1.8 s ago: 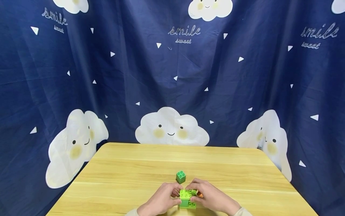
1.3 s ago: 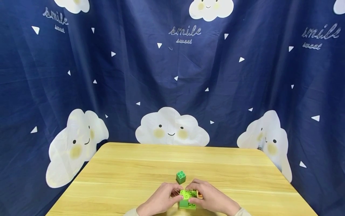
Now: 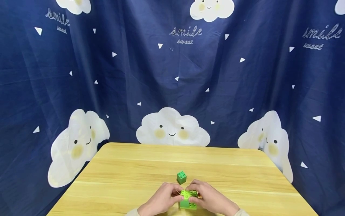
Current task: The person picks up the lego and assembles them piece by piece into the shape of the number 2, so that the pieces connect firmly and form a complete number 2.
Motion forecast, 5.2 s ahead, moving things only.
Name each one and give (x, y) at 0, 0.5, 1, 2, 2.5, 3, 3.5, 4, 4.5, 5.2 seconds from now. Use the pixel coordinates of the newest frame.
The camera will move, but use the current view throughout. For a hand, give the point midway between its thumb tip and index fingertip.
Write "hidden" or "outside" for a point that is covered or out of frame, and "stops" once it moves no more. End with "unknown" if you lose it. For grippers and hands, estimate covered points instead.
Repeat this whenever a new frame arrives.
right hand: (185, 198) (185, 198) (185, 198) (185, 197) (185, 198) (185, 195) (186, 183) (185, 174) (183, 174) (178, 173)

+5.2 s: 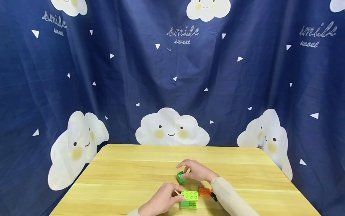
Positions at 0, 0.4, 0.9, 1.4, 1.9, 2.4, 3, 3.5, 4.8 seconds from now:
green square lego brick: (181, 178) (181, 178) (181, 178) (182, 178) (184, 179) (189, 178) (192, 179) (195, 181) (197, 180)
right hand: (177, 173) (177, 174) (179, 178) (180, 177) (182, 177) (187, 177) (190, 177) (192, 179) (194, 180)

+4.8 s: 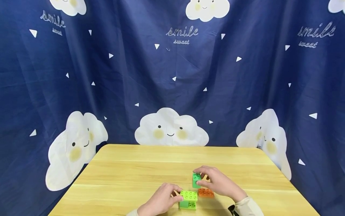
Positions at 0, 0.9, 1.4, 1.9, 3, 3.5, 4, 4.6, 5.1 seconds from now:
green square lego brick: (197, 180) (193, 186) (193, 187) (193, 187) (193, 190) stops
right hand: (193, 180) (189, 187) (190, 189) (190, 189) (189, 192) (189, 193) stops

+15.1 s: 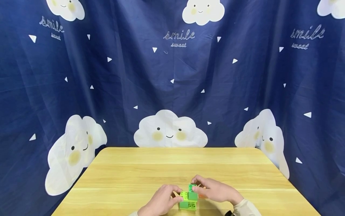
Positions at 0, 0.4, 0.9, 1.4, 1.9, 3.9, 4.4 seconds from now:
right hand: (192, 188) (196, 179) (199, 178) (203, 178) (204, 181) (203, 193) (203, 194)

